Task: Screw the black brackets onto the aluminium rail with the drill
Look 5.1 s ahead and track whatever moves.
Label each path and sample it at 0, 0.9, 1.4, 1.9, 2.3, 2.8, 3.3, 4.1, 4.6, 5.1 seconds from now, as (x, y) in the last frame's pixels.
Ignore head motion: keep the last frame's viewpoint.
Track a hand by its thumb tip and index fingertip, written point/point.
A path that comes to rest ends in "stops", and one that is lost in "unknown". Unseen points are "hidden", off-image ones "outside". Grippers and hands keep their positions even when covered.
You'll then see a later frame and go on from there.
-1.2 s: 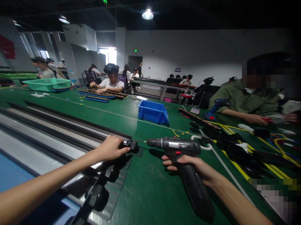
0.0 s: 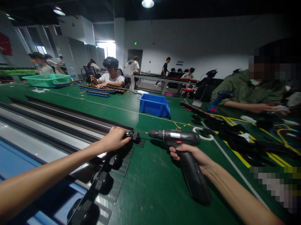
black cordless drill: (182, 148) (180, 151) (185, 152) (179, 161) (182, 157) (179, 157) (183, 165) (173, 170) stops
left hand: (131, 138)/(127, 138) (131, 138)/(127, 139) (134, 136)/(129, 135) (197, 135)/(196, 135) (192, 141)/(193, 138) (171, 119)/(168, 119) (121, 127)/(121, 123) (122, 127)/(120, 126) (122, 128)/(122, 128) (125, 130)/(124, 128)
right hand: (176, 148)/(174, 150) (175, 149)/(167, 147) (182, 149)/(175, 145) (175, 149)/(170, 145) (177, 149)/(171, 150) (177, 153)/(167, 147) (182, 159)/(175, 150) (172, 167)/(159, 159) stops

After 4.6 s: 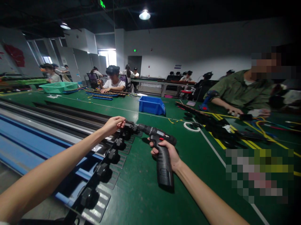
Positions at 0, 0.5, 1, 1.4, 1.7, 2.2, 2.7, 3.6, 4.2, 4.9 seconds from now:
black cordless drill: (161, 144) (162, 145) (172, 149) (171, 149) (171, 150) (170, 150) (170, 150) (170, 142) stops
left hand: (125, 119)/(125, 120) (128, 120)/(127, 120) (129, 129)/(131, 125) stops
right hand: (159, 143)/(152, 140) (160, 144)/(152, 139) (170, 147)/(161, 142) (169, 148)/(160, 145) (168, 148)/(160, 146) (167, 147)/(160, 145) (166, 148)/(159, 145) (165, 140)/(163, 142) (164, 141)/(163, 144) (164, 141)/(163, 144)

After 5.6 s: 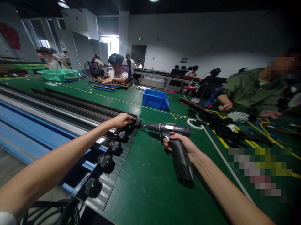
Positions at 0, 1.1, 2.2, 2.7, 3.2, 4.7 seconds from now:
black cordless drill: (174, 139) (179, 139) (174, 134) (171, 133) (174, 135) (174, 135)
left hand: (132, 122)/(137, 119) (129, 117)/(128, 118) (123, 115)/(121, 118) (123, 115)/(121, 119) (124, 114)/(121, 119) (125, 114)/(118, 117)
right hand: (170, 137)/(168, 139) (178, 137)/(170, 133) (175, 132)/(172, 138) (171, 133)/(178, 143) (137, 128)/(139, 118) (133, 132)/(133, 119)

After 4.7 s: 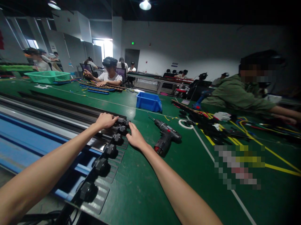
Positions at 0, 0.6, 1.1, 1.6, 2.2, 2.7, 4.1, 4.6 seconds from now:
black bracket with knob: (89, 193) (89, 193) hidden hidden hidden (107, 170) (138, 136) (142, 134)
right hand: (128, 134)/(128, 122) (112, 137)/(110, 128) (59, 216)/(61, 192) (57, 211)/(71, 192) (57, 207)/(72, 193) (87, 170)/(91, 166) (135, 140)/(137, 136) (137, 132)/(141, 132)

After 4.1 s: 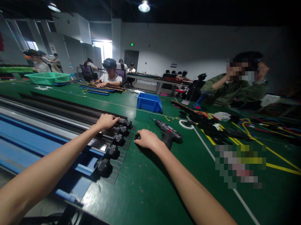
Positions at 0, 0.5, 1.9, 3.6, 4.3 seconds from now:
black bracket with knob: (139, 137) (143, 135) (177, 124) (183, 115) (150, 133)
right hand: (136, 141)/(138, 137) (138, 133)/(142, 132) (173, 126)/(176, 119) (190, 108)/(182, 114) (147, 130)/(150, 132)

